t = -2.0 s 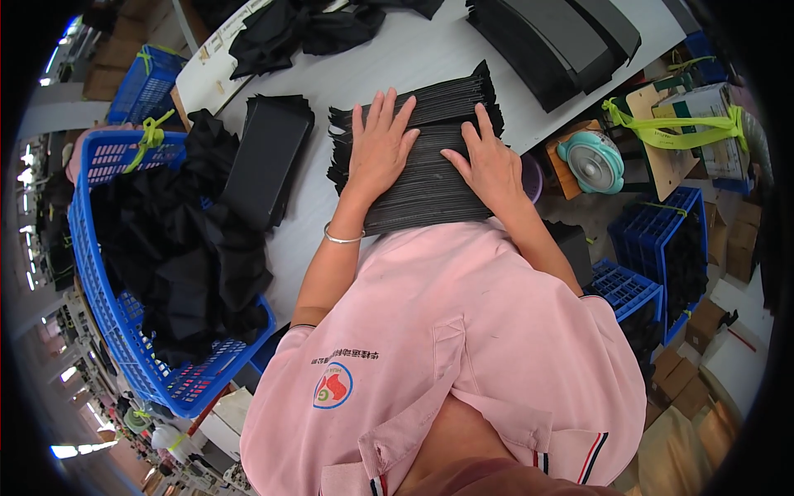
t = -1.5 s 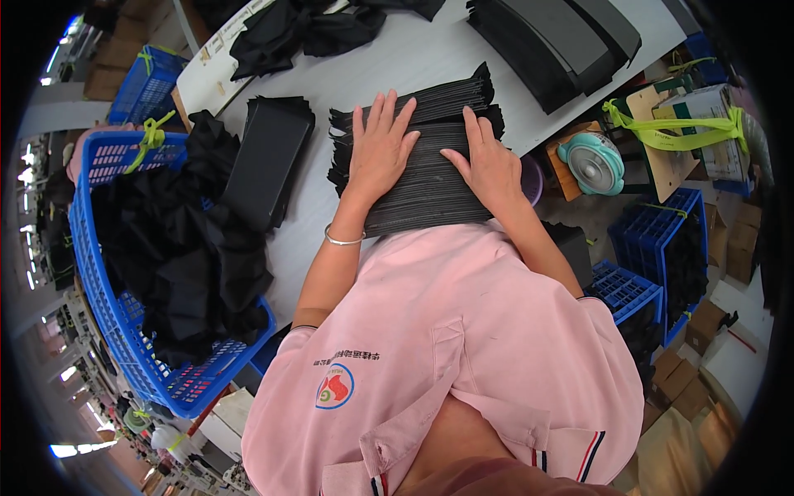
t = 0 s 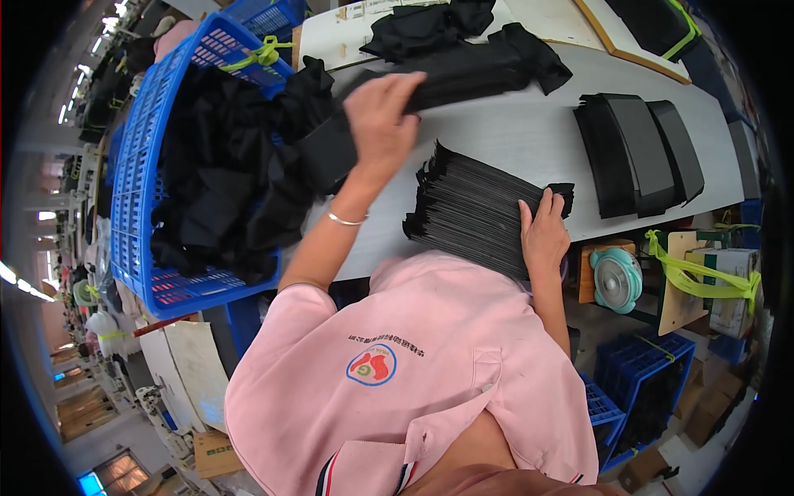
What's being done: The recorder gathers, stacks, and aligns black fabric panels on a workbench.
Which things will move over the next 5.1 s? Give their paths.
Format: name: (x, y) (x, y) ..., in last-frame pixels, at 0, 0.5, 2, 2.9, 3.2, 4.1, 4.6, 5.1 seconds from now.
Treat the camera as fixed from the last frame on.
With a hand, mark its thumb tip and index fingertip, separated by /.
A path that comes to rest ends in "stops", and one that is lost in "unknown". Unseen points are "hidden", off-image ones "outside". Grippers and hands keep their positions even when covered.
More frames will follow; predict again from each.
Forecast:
thick stack of black fabric panels: (478, 211) (478, 212) (583, 167) (598, 170) stops
thin bundle of black fabric panels: (440, 77) (356, 117) stops
thick stack of black fabric panels: (558, 351) (558, 351) (558, 351) (558, 351) (558, 351) (547, 353) (558, 376) (597, 368)
left hand: (411, 112)/(420, 81) (363, 154)/(364, 129) (545, 153)/(540, 163) (565, 312)/(573, 304) (559, 353)/(570, 348) (545, 343)/(562, 350) (535, 371)/(544, 376) (553, 379)/(576, 390)
right hand: (521, 201)/(550, 192) (519, 201)/(547, 191) (551, 167)/(576, 149) (511, 356)/(506, 349) (502, 356)/(503, 345) (514, 353)/(518, 346) (586, 328)/(590, 319) (646, 288)/(648, 272)

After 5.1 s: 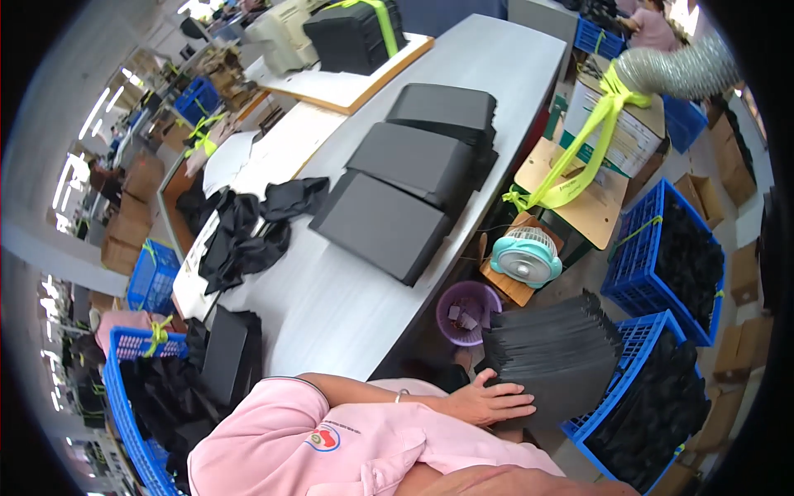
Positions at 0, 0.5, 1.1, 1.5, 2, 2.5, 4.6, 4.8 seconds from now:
thick stack of black fabric panels: (552, 360) (378, 303) (309, 358) (304, 361) (312, 360) stops
left hand: (502, 415)/(529, 407) (337, 388)/(316, 357) (343, 405)/(353, 408) (336, 418)/(348, 409) (298, 316)/(281, 295) (310, 324)/(291, 306) (326, 337)/(297, 308) unknown
right hand: (545, 240)/(536, 226) (494, 265)/(479, 248) (304, 317)/(323, 298) (303, 324)/(327, 303) (303, 328)/(298, 297) (344, 386)/(324, 353) (397, 389)/(374, 373) (398, 389)/(375, 374)

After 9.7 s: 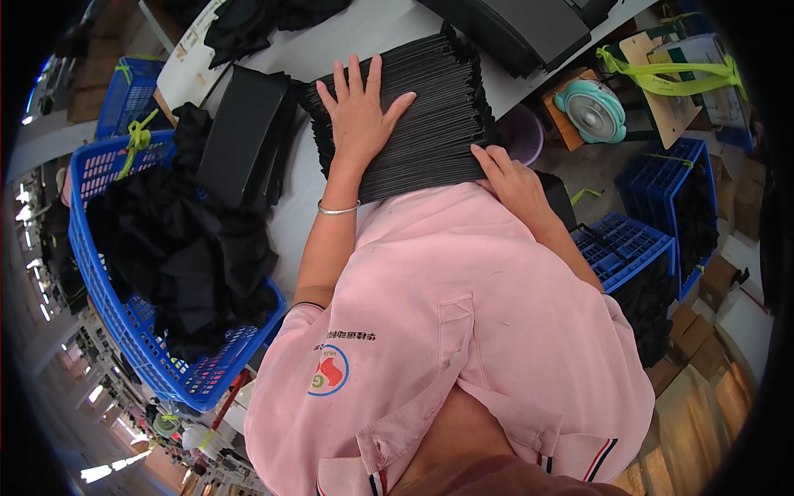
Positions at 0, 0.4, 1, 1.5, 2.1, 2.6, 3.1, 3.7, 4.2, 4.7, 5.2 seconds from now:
left hand: (413, 98)/(374, 58) (424, 148)/(388, 65) stops
right hand: (483, 181)/(475, 146) (483, 180)/(475, 145) (483, 182)/(477, 153) (483, 181)/(478, 153) (481, 180)/(469, 136) (481, 179)/(470, 139) (481, 179)/(471, 139) (481, 179)/(471, 131) (482, 177)/(470, 126) (482, 179)/(470, 133) (457, 165)/(469, 115)

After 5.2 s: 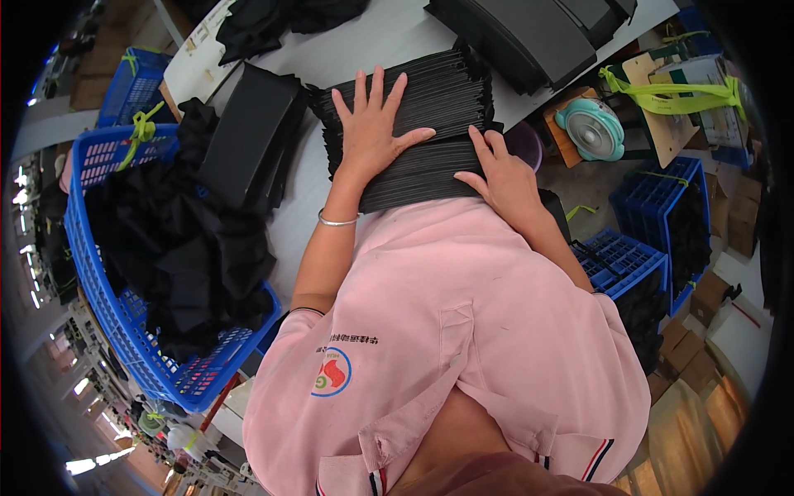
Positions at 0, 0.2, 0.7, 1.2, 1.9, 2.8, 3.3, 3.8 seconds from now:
right hand: (461, 177)/(475, 129) (462, 177)/(475, 133) (465, 172)/(476, 139) (456, 167)/(473, 129) (458, 160)/(472, 131) (448, 157)/(466, 116) (452, 156)/(469, 124) (443, 149)/(465, 107)

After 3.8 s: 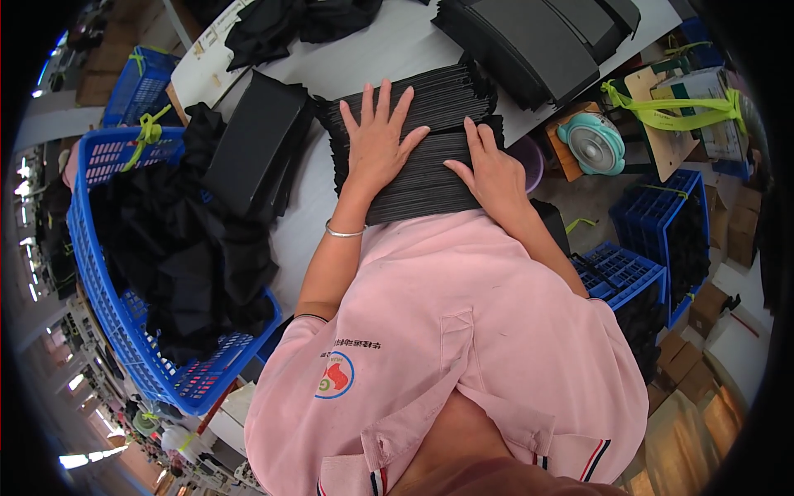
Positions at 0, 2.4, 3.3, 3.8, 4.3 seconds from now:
right hand: (448, 165)/(471, 123) (446, 155)/(469, 123) (441, 152)/(466, 111) stops

